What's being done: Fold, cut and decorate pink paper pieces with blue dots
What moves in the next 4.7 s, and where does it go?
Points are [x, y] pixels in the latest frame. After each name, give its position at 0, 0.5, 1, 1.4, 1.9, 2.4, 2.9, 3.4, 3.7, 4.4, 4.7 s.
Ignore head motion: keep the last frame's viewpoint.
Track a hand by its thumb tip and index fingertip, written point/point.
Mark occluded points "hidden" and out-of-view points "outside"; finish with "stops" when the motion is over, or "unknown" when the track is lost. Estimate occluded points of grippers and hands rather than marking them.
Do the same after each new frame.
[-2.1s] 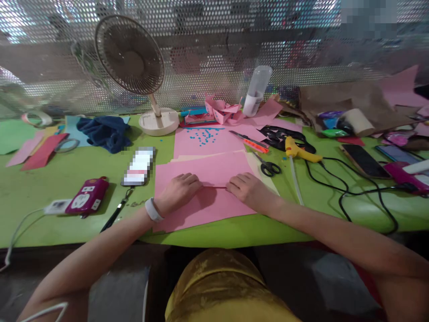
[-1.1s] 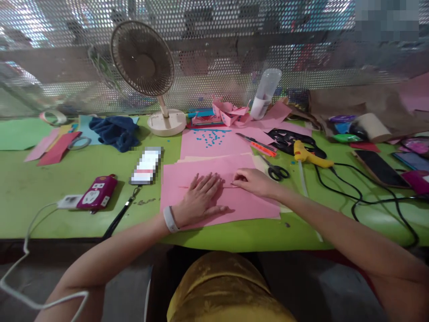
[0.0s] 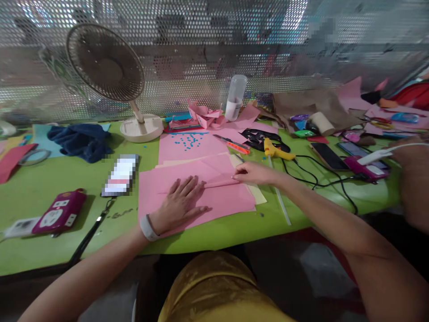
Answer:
folded pink paper piece: [208, 178] [207, 180] [206, 182] [205, 182] [204, 183] [199, 183] [201, 183] [207, 184] [202, 184] stops
right hand: [234, 178]/[236, 181] [209, 209]/[209, 182] [209, 209]/[211, 183] [211, 209]/[211, 184] [211, 210]/[211, 184] [223, 209]/[224, 182] [228, 206]/[225, 182] [226, 208]/[224, 182] [222, 197]/[221, 181] [208, 193]/[220, 191] [240, 188]/[253, 188]

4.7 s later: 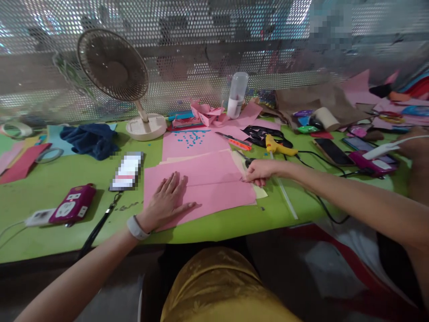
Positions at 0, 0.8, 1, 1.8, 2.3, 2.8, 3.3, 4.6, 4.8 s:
folded pink paper piece: [202, 178] [202, 177] [201, 179] [198, 174] [194, 174] [199, 179] [197, 174] [196, 178] [197, 178]
left hand: [193, 206]/[187, 177] [207, 186]/[191, 192] [191, 187]/[174, 195] [184, 176]/[170, 192] [184, 159]/[182, 170] [194, 165]/[195, 171] [189, 160]/[182, 169] [193, 166]/[192, 174] [195, 167]/[194, 173]
right hand: [241, 183]/[254, 183] [206, 186]/[221, 184] [207, 187]/[221, 185] [211, 181]/[218, 181] [210, 156]/[207, 154] [204, 185]/[189, 187] [214, 166]/[198, 161] [206, 191]/[194, 196] [206, 192]/[195, 197]

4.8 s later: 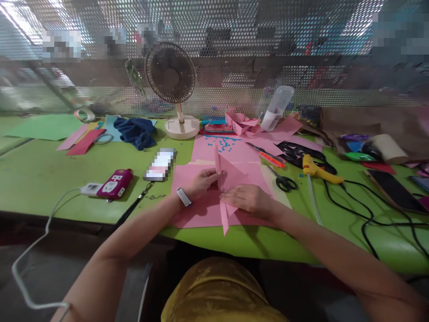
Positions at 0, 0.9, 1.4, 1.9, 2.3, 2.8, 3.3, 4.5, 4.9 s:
folded pink paper piece: [227, 184] [231, 182] [229, 187] [229, 185] [235, 181] [234, 178] [238, 184] [236, 182] [227, 166]
left hand: [227, 173]/[223, 179] [232, 189]/[235, 176] [228, 187]/[229, 178] [231, 185]/[228, 184] [235, 198]/[243, 191] [237, 197]/[242, 194] [245, 207]/[244, 211] [240, 193]/[229, 203] [227, 170]/[228, 177]
right hand: [233, 201]/[221, 202] [234, 198]/[225, 196] [236, 205]/[225, 204] [236, 205]/[224, 204] [236, 184]/[238, 186] [235, 181]/[238, 181] [236, 179]/[242, 185] [248, 167]/[241, 172] [259, 159]/[248, 165]

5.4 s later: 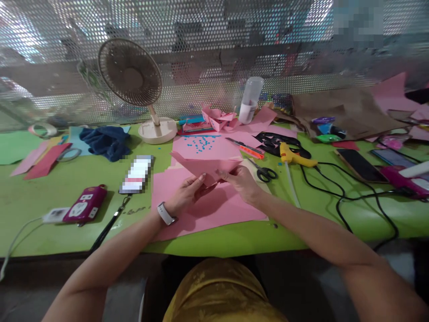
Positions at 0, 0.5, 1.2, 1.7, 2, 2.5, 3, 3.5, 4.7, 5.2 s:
left hand: [206, 175]/[211, 179] [206, 176]/[208, 183] [209, 177]/[212, 187] [208, 177]/[212, 186] [208, 176]/[215, 179] [208, 177]/[212, 183] [209, 177]/[213, 183] [208, 176]/[214, 179] [210, 179]/[215, 185] [213, 181]/[217, 188]
right hand: [215, 173]/[218, 176] [215, 173]/[216, 176] [215, 173]/[216, 177] [217, 170]/[218, 177] [220, 166]/[223, 171] [220, 167]/[222, 171] [222, 166]/[223, 171] [230, 157]/[229, 162] [212, 178]/[217, 182] [212, 180]/[217, 183]

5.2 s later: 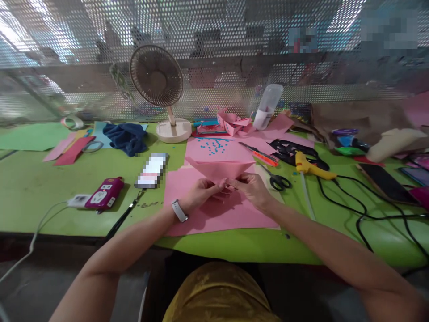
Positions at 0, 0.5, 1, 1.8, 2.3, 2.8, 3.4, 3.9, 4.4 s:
right hand: [226, 182]/[230, 185] [228, 178]/[233, 184] [227, 179]/[235, 185] [226, 181]/[234, 186] [226, 182]/[233, 188] [226, 182]/[233, 189] [226, 184]/[231, 188] [242, 163]/[245, 171] [234, 172]/[237, 177]

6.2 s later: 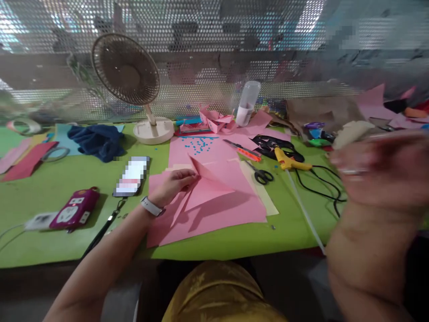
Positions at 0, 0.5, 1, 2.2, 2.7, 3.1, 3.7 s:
folded pink paper piece: [203, 188] [203, 188] [207, 191] [208, 173] [199, 165] [187, 158] [190, 157]
black-handled scissors: [259, 174] [259, 174] [259, 174] [259, 173] [260, 173] [232, 181] [223, 191]
left hand: [200, 177]/[199, 180] [200, 177]/[198, 181] [203, 181]/[201, 183] [202, 176]/[199, 188] [192, 168]/[195, 171] [182, 164]/[186, 166] [183, 161]/[186, 168]

